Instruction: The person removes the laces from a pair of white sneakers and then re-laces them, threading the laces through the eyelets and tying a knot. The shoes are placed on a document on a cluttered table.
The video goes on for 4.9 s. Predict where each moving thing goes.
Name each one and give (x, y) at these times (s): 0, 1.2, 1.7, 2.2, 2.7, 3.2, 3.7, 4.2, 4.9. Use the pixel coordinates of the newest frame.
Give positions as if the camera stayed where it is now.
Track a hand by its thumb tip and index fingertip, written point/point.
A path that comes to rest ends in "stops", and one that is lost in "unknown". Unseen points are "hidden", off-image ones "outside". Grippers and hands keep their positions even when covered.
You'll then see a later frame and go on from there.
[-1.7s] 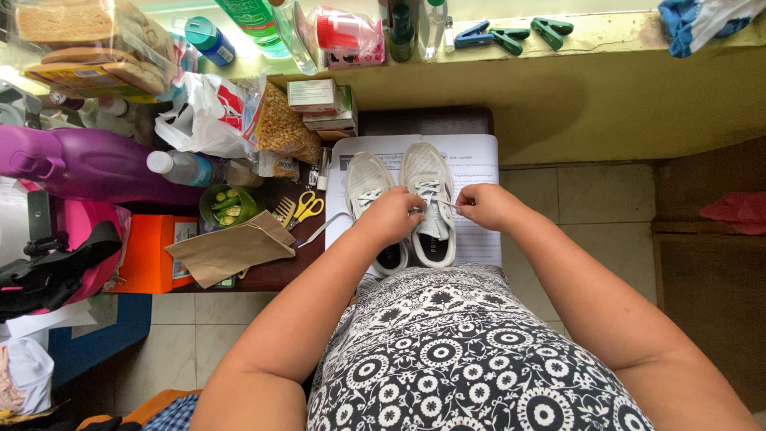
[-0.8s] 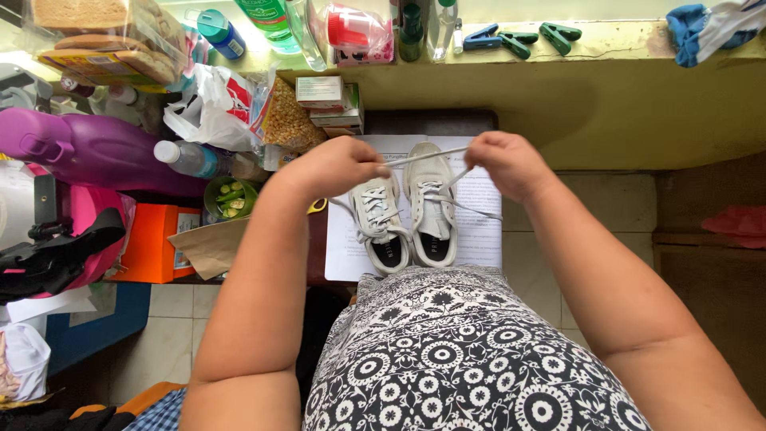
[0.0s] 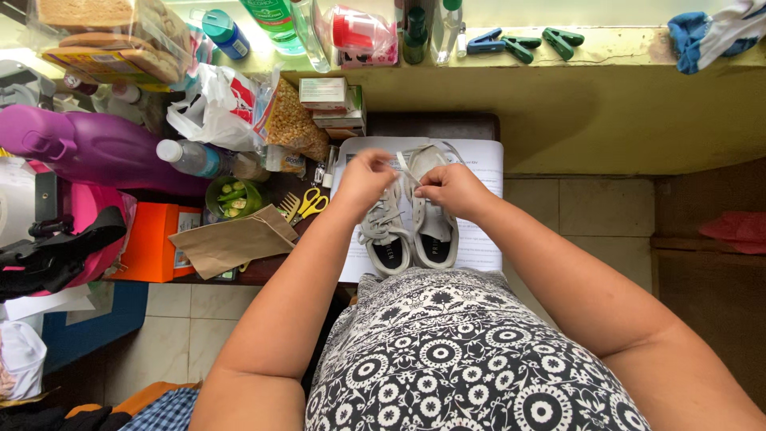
white shoelace: (413, 177) (424, 189) (425, 190) (426, 190) (451, 212) (471, 236) (426, 197) (458, 224) (465, 164)
left hand: (394, 170)/(389, 153) (419, 204)/(413, 203) (418, 202)/(409, 201) (424, 210)/(416, 203) (427, 222)/(432, 214) (424, 226)/(426, 222) (423, 218)/(412, 218) (421, 218)/(409, 219) (444, 164)/(442, 164)
right hand: (417, 194)/(421, 192) (432, 212)/(430, 207) (428, 213)/(427, 204) (429, 209)/(431, 206) (476, 224)/(482, 226) (568, 263)/(570, 262) (430, 219)/(434, 211) (497, 252)/(495, 239) (500, 173)/(495, 168)

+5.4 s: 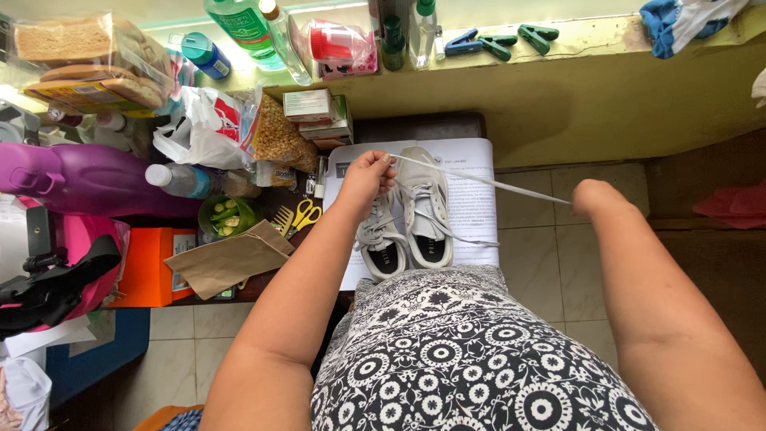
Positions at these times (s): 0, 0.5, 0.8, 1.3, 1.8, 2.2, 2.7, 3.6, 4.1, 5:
white shoelace: (469, 178) (443, 194) (438, 197) (436, 200) (431, 202) (423, 205) (415, 204) (408, 216) (412, 224) (425, 187)
left hand: (389, 157)/(393, 158) (428, 212)/(430, 205) (437, 219)/(429, 208) (432, 213)/(430, 212) (417, 223)/(418, 219) (391, 209)/(395, 218) (388, 165)/(390, 171) (401, 164)/(406, 170) (409, 175)/(415, 183) (405, 150)/(400, 160)
right hand: (570, 212)/(574, 209) (452, 185)/(459, 187) (439, 190)/(453, 194) (439, 194)/(450, 207) (442, 219)/(430, 197) (443, 221)/(428, 207) (424, 184)/(446, 174) (426, 215)/(427, 170) (429, 223)/(431, 172) (439, 198)/(442, 187)

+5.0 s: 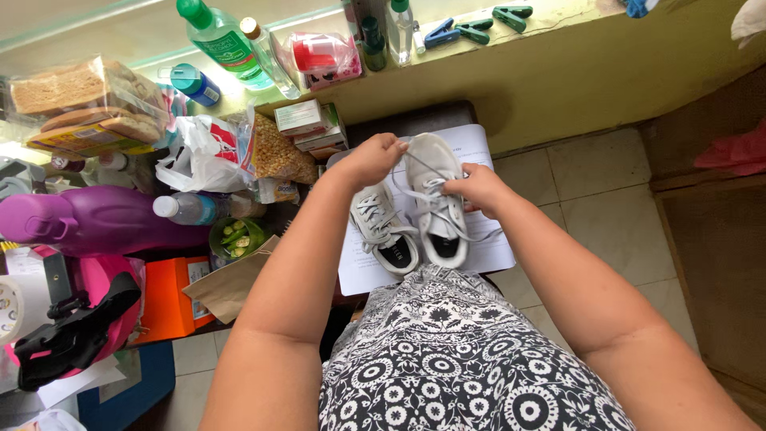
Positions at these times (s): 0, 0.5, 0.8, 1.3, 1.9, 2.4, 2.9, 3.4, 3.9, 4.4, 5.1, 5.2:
white sneaker: (437, 199) (437, 196) (438, 196) (441, 200) (441, 202) (433, 203) (435, 204) (427, 198) (424, 195) (435, 177) (435, 171) (434, 169)
white shoelace: (429, 182) (440, 191) (442, 191) (384, 169) (435, 195) (435, 195) (415, 203) (462, 144) (499, 137) (438, 182) (443, 174) (441, 173)
left hand: (405, 148)/(400, 158) (441, 205)/(440, 195) (441, 211)/(439, 202) (300, 143)/(303, 149) (437, 233)/(449, 215) (436, 229)/(430, 225) (440, 235)/(433, 240) (434, 225)/(431, 217) (424, 208)/(404, 192) (432, 209)/(411, 187) (429, 204)/(409, 181) (428, 202)/(409, 180)
right hand: (444, 190)/(445, 180) (450, 207)/(457, 192) (453, 213)/(458, 197) (457, 214)/(461, 198) (458, 214)/(459, 198) (462, 214)/(457, 194) (403, 186)/(406, 186) outside outside (446, 191)/(444, 185) (457, 188)/(452, 186) (452, 195)/(455, 184)

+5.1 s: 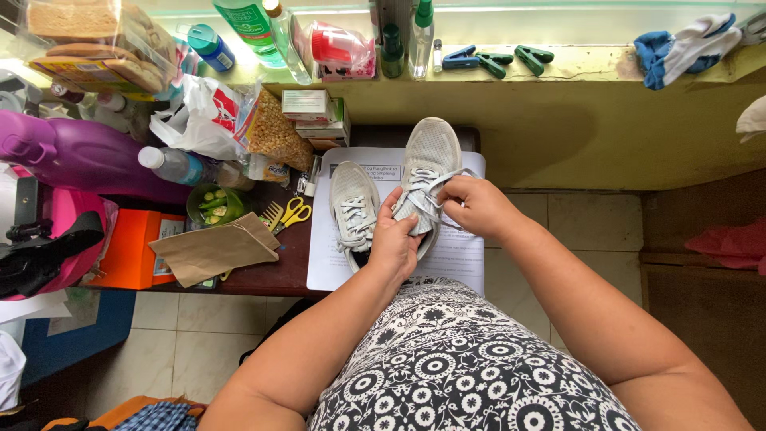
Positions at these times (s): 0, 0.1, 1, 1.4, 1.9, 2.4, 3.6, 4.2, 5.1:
white sneaker: (427, 183) (427, 181) (422, 170) (420, 207) stops
white shoelace: (432, 187) (430, 185) (422, 180) (424, 197) (427, 203) stops
left hand: (415, 214)/(400, 187) (414, 212)/(400, 186) (413, 196)/(406, 192) (421, 221)/(414, 196) (411, 201)/(419, 201) (429, 215)/(420, 204) (413, 218)/(412, 208) (411, 215)/(416, 194) (416, 203)/(416, 196)

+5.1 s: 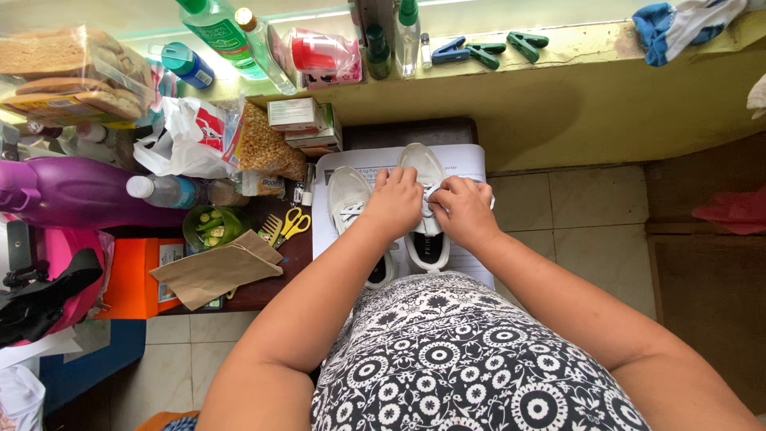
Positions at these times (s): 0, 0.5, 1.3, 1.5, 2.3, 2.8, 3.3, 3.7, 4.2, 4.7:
white shoelace: (427, 199) (376, 205) (397, 203) (387, 204) (427, 168) (423, 184) (416, 196) (413, 199) (411, 200) (415, 205)
left hand: (414, 202)/(413, 194) (253, 198)/(245, 190) (356, 202)/(352, 198) (318, 207)/(309, 199) (401, 182)/(421, 138) (424, 180)/(425, 174) (409, 193)/(407, 190) (407, 200)/(406, 199) (408, 207)/(404, 207) (414, 210)/(414, 207)
right hand: (433, 208)/(433, 204) (438, 208)/(438, 205) (432, 218)/(446, 177) (435, 208)/(450, 195) (459, 162)/(459, 158) (429, 176)/(431, 173) (432, 232)/(428, 216) (434, 219)/(430, 212) (435, 222)/(431, 214) (430, 233)/(429, 209)

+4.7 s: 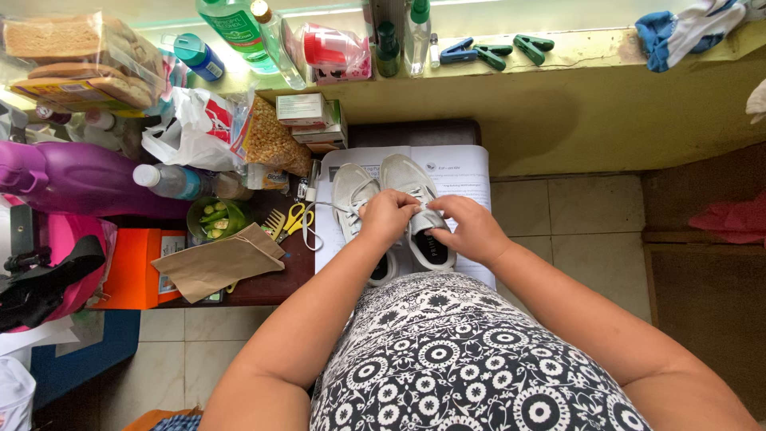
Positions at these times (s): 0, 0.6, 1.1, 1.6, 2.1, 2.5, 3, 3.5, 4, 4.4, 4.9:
white sneaker: (419, 211) (417, 211) (417, 208) (421, 208) (440, 199) (439, 197) (438, 197) (441, 198) (441, 200) stops
white shoelace: (418, 204) (420, 204) (487, 186) (443, 200) (449, 197) (449, 195) (474, 194) (501, 218) (472, 198) (451, 194) (442, 185)
left hand: (416, 209)/(416, 205) (420, 211)/(420, 195) (404, 222)/(402, 178) (410, 216)/(410, 200) (423, 193)/(420, 191) (413, 221)/(427, 186) (416, 209)/(417, 198) (418, 208)/(416, 203) (426, 223)/(448, 206) (429, 226)/(438, 207) (432, 184)/(445, 139)
right hand: (433, 231)/(432, 208) (427, 207)/(431, 203) (614, 158)/(608, 160) (462, 198)/(460, 182) (461, 206)/(467, 210) (461, 201)/(463, 203) (518, 202)/(520, 200) (582, 245)/(580, 250) (491, 196)/(482, 194) (462, 201)/(463, 200) (448, 172)/(446, 162)

